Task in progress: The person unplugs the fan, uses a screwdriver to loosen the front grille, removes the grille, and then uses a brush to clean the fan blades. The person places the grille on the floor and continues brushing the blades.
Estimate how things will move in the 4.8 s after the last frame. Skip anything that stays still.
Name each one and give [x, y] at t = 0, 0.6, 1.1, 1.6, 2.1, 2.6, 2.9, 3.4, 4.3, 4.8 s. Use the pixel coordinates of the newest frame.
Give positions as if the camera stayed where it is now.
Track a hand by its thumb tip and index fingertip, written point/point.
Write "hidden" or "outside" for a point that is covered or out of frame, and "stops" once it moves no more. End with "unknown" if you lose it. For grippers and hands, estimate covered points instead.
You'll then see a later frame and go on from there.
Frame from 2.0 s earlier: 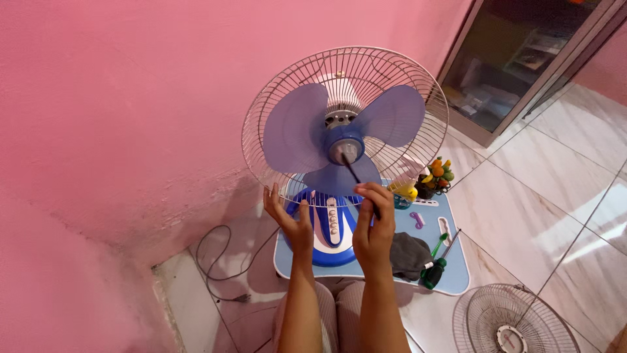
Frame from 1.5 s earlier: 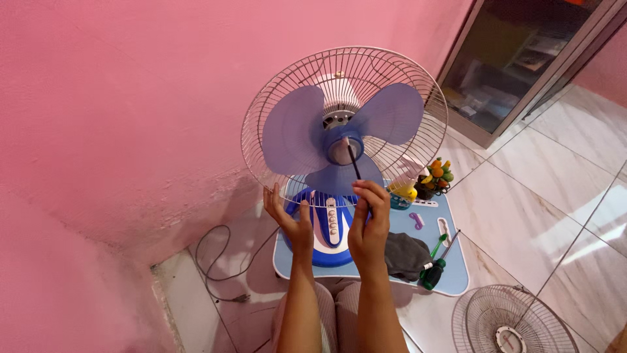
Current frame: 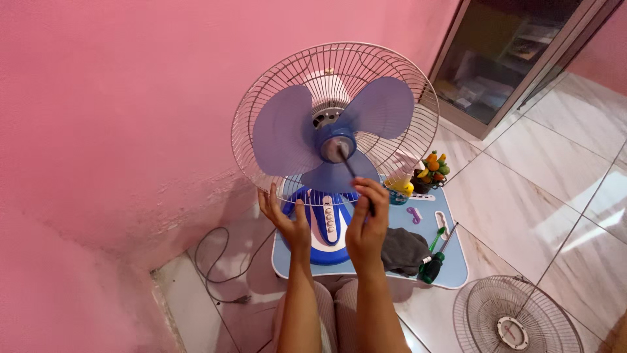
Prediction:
black toothbrush: [354, 176] [363, 177] [368, 179] [363, 181] [364, 179] [357, 183] [360, 183] stops
left hand: [298, 202]/[273, 183] [300, 202]/[272, 183] [318, 199]/[294, 177] [320, 200]/[304, 181] [309, 202]/[287, 181] [307, 201]/[291, 183] [304, 201]/[295, 186] [306, 201]/[298, 186] [307, 199]/[304, 186] [308, 200]/[306, 187]
right hand: [363, 196]/[359, 186] [372, 196]/[367, 188] [375, 197]/[371, 189] [371, 199]/[367, 191] [371, 199]/[366, 191] [365, 203]/[361, 194] [368, 201]/[365, 192] [365, 202]/[360, 192] [367, 201]/[363, 192] [371, 200]/[366, 192]

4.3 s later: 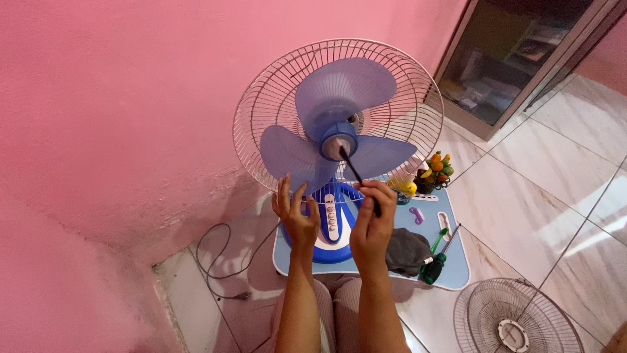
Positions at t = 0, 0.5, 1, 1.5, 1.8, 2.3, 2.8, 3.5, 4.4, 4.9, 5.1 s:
left hand: [309, 197]/[306, 184] [310, 198]/[307, 185] [311, 199]/[307, 182] [313, 198]/[308, 182] [312, 198]/[307, 181] [315, 198]/[310, 182] [317, 199]/[312, 180] [317, 199]/[311, 181] [318, 198]/[312, 181] [327, 199]/[319, 182] [324, 200]/[316, 181]

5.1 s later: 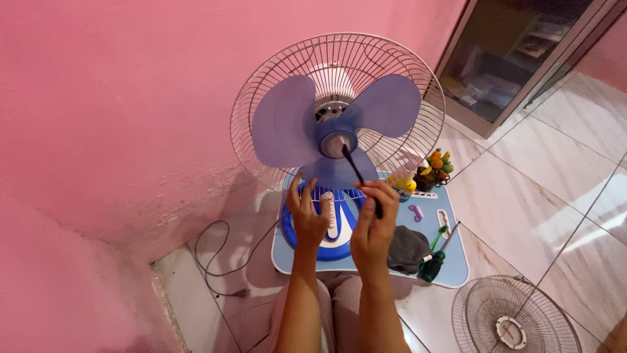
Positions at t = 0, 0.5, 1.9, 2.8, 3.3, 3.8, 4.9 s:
left hand: [324, 198]/[316, 179] [330, 198]/[322, 178] [313, 196]/[300, 175] [328, 197]/[321, 180] [330, 200]/[327, 182] [325, 199]/[318, 179] [323, 200]/[317, 178]
right hand: [369, 199]/[365, 190] [380, 197]/[375, 189] [373, 195]/[368, 188] [363, 194]/[359, 186] [366, 196]/[363, 189] [357, 197]/[356, 190] [357, 203]/[354, 195]

